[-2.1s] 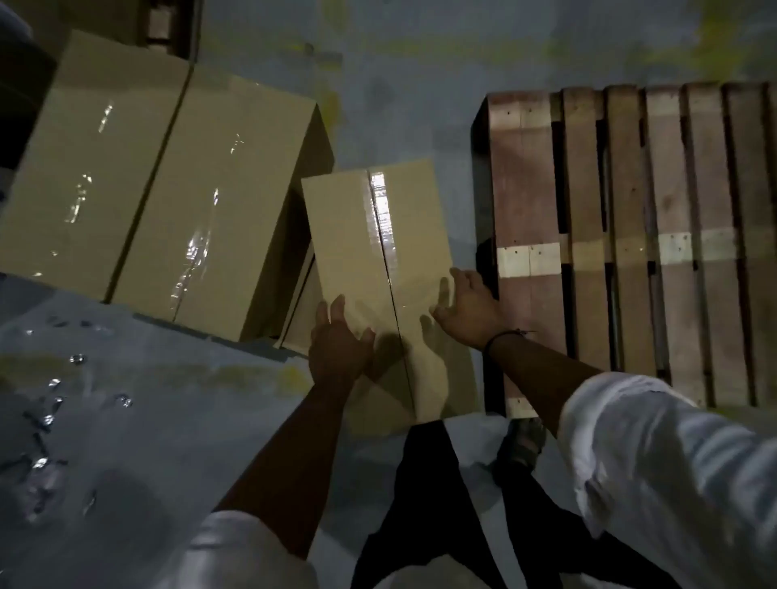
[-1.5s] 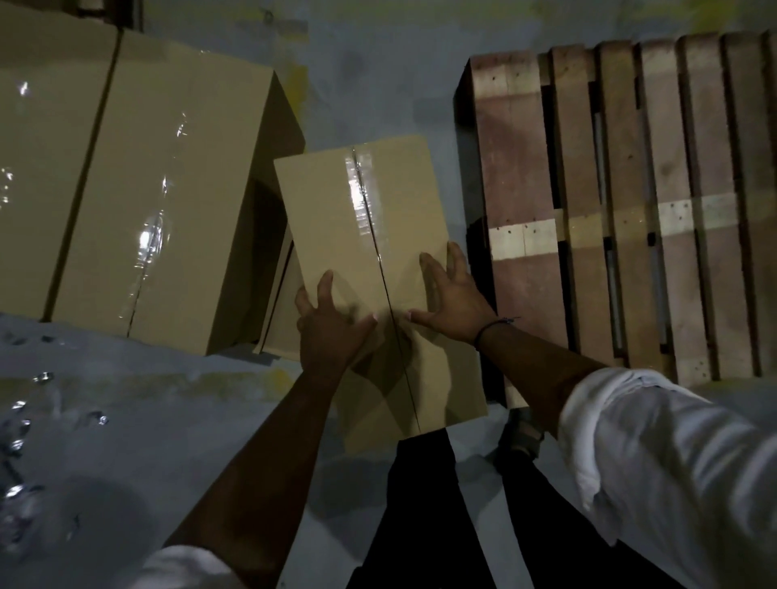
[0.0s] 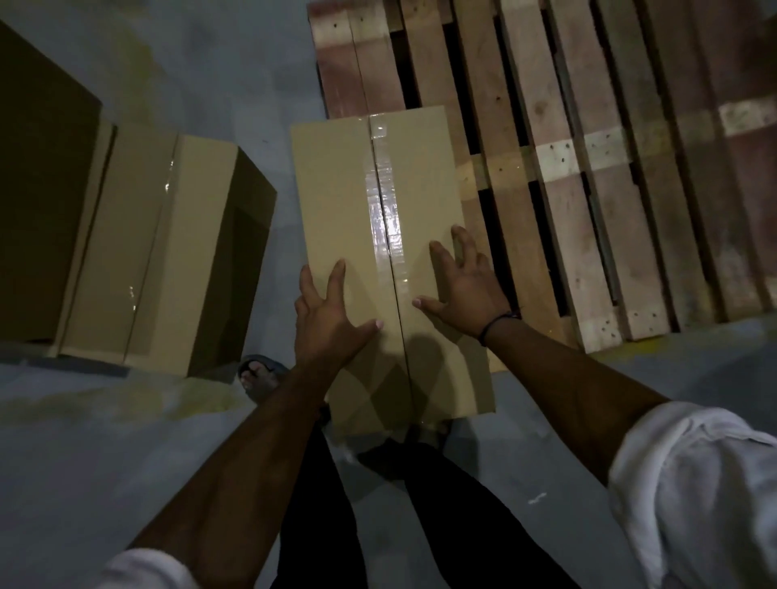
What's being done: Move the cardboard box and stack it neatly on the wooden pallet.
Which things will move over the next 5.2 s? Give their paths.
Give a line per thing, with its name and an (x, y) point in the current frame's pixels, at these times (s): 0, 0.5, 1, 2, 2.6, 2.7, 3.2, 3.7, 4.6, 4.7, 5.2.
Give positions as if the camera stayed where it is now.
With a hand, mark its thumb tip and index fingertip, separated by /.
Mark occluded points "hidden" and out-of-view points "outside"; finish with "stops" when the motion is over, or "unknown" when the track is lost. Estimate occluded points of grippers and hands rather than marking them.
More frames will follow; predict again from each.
taped brown cardboard box: (392, 270) (394, 277) (398, 291) (448, 289) (448, 286) (448, 282) (448, 276) (450, 272) (444, 271) (444, 270) (446, 280)
left hand: (384, 325)/(340, 265) (382, 457)/(359, 395) (371, 446)/(357, 397) (429, 454)/(416, 403) (424, 417)/(386, 365) (422, 398)/(379, 349) (413, 325)/(360, 278) (399, 331)/(355, 279) (401, 349)/(364, 299) (407, 374)/(376, 319) (413, 460)/(401, 402)
right hand: (416, 306)/(435, 247) (449, 433)/(459, 364) (453, 423)/(455, 376) (517, 422)/(512, 389) (467, 378)/(468, 341) (444, 353)/(445, 315) (373, 238)/(370, 157) (361, 227)/(352, 134) (368, 248)/(367, 173) (384, 279)/(388, 209) (452, 429)/(476, 360)

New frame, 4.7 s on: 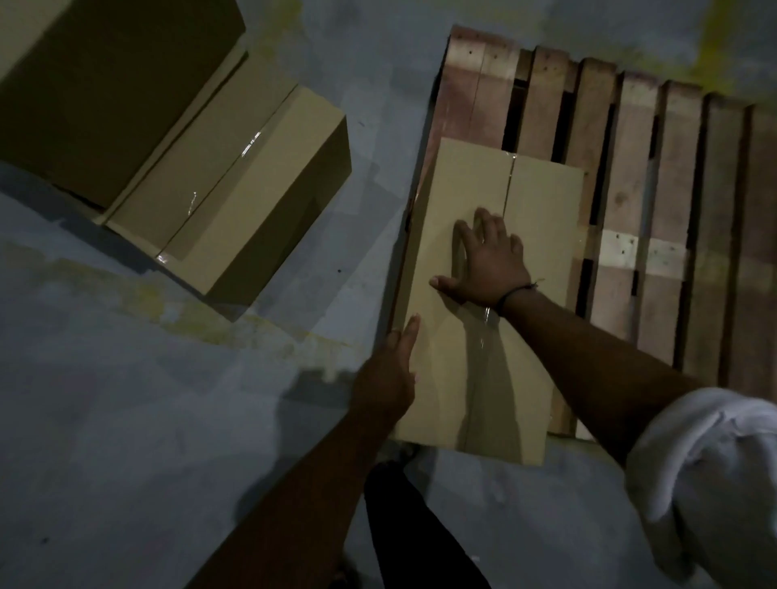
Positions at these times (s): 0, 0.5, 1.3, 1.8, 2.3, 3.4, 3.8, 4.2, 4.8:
taped brown cardboard box: (488, 298) (489, 307) (481, 313) (477, 311) (486, 351) (520, 405) (520, 405) hidden hidden
left hand: (418, 376)/(412, 313) (388, 460)/(403, 400) (385, 449)/(387, 388) (381, 447)/(384, 390) (349, 483)/(334, 418) unknown
right hand: (433, 281)/(463, 222) (438, 446)/(486, 392) (459, 457)/(508, 404) (454, 457)/(502, 404) (442, 492)/(469, 439) outside unknown

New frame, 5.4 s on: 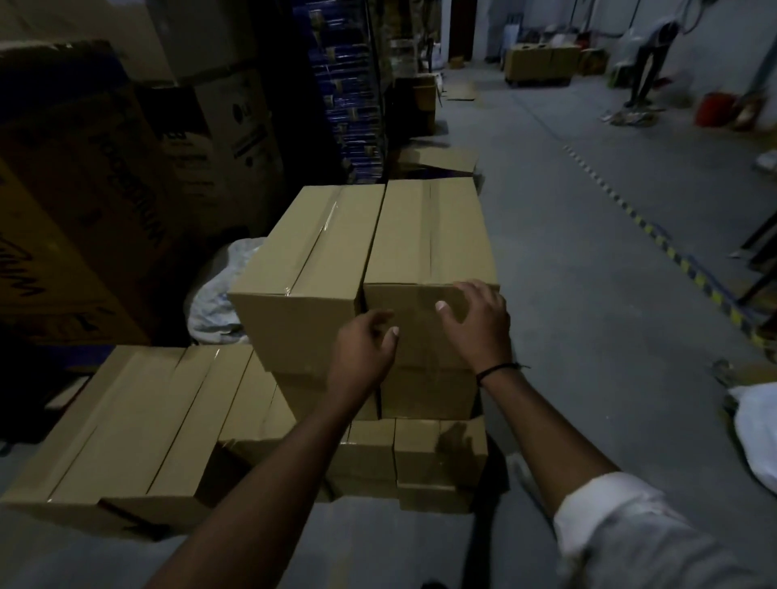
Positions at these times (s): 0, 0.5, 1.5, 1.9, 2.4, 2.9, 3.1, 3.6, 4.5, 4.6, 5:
taped brown cardboard box: (431, 261) (430, 259) (433, 261) (434, 263) (439, 247) (398, 270) (334, 302) outside outside outside outside
left hand: (397, 329)/(390, 313) (410, 276)/(398, 269) (435, 258)/(399, 243) (444, 265)/(402, 246) (450, 284)/(394, 243) (403, 415)/(298, 332) (307, 551)/(170, 434) unknown
right hand: (442, 302)/(453, 287) (448, 262)/(470, 248) (442, 259)/(468, 241) (443, 267)/(474, 247) (452, 279)/(495, 242) (409, 391)/(479, 289) (324, 500)/(401, 349) outside unknown

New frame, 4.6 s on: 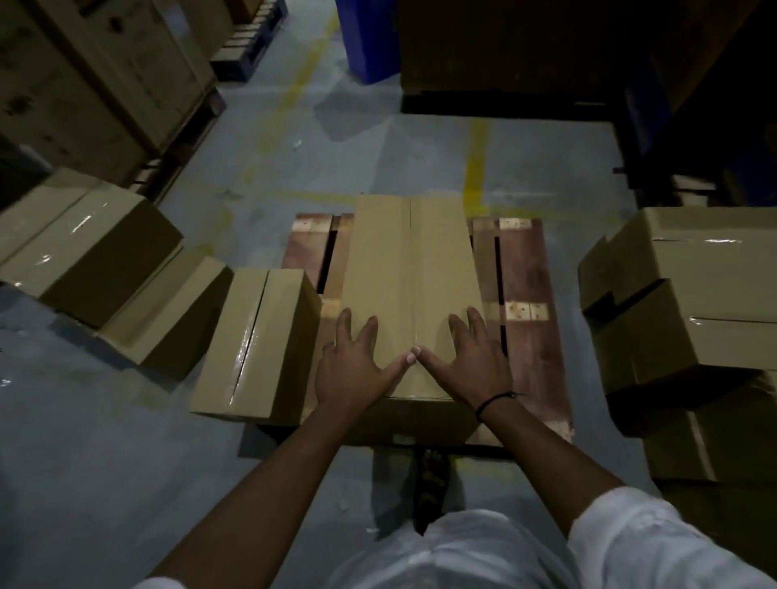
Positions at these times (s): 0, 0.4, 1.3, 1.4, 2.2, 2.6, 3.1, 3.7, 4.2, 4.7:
taped brown cardboard box: (412, 307) (381, 297) (314, 328) (312, 327) (319, 338) (319, 340) stops
left hand: (414, 351)/(373, 315) (383, 347)/(347, 310) (294, 386)/(293, 349) (293, 388)/(291, 351) (291, 399)/(295, 370) (278, 396)/(277, 382) (264, 402)/(274, 394) (263, 421)/(275, 386) (260, 421)/(274, 388) (253, 426)/(268, 390)
right hand: (417, 345)/(452, 314) (386, 334)/(416, 309) (318, 367)/(342, 357) (317, 367)/(340, 357) (328, 394)/(345, 371) (333, 398)/(352, 372) (332, 415)/(349, 382) (329, 430)/(347, 383) (325, 395)/(352, 368) (319, 398)/(346, 368)

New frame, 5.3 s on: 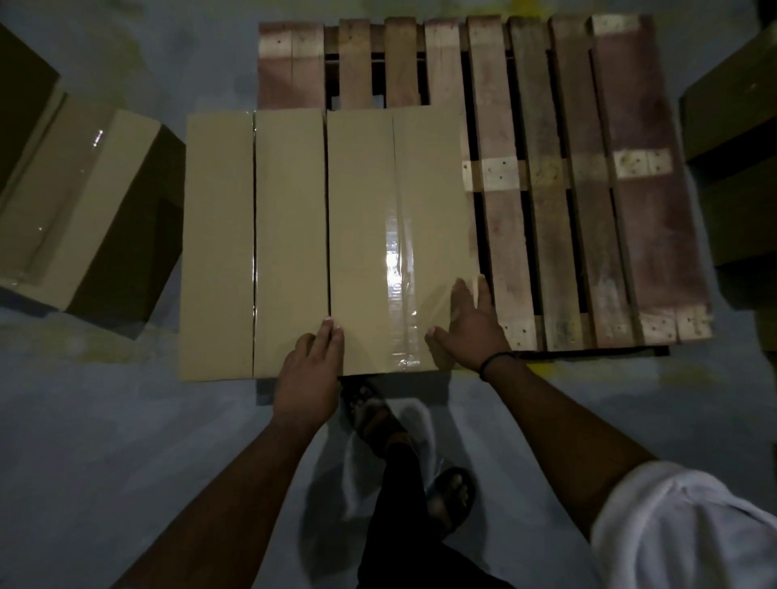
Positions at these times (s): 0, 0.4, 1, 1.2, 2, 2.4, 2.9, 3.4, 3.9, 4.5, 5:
left hand: (331, 387)/(334, 331) (398, 436)/(385, 372) outside outside outside unknown
right hand: (429, 332)/(462, 280) (491, 391)/(525, 328) outside outside outside unknown

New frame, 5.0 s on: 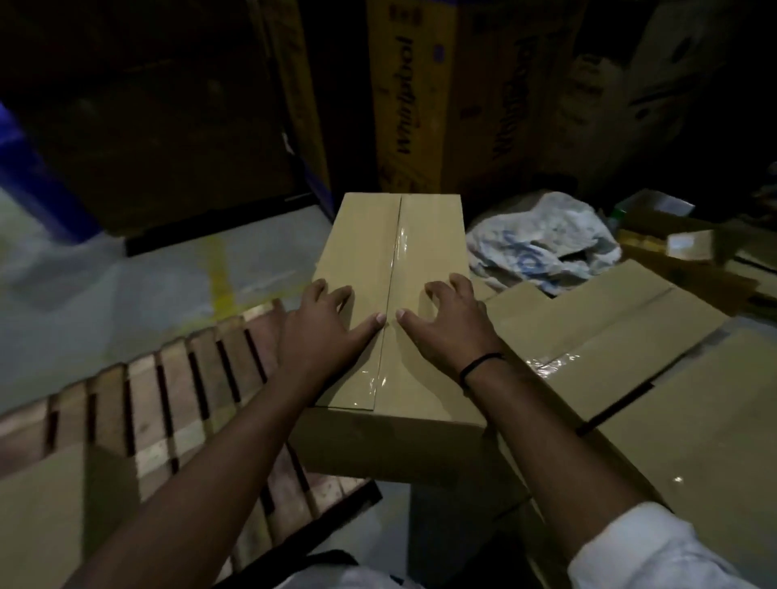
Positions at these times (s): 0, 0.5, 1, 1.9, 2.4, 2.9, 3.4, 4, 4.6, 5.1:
taped brown cardboard box: (392, 318) (238, 414) (135, 455) (168, 484) (169, 494) (171, 499) (169, 499) (168, 493) stops
left hand: (379, 316)/(340, 289) (166, 451)/(136, 419) (24, 534)/outside (111, 564)/(105, 516) (121, 567)/(111, 522) (122, 573)/(112, 531) outside/(82, 578) outside/(74, 588) stops
right hand: (398, 311)/(425, 285) (183, 432)/(225, 387) (49, 468)/(106, 426) (138, 502)/(155, 467) (146, 512)/(161, 480) (153, 520)/(165, 489) (149, 550)/(164, 502) (139, 586)/(168, 523) (146, 565)/(170, 518) (143, 546)/(173, 497)

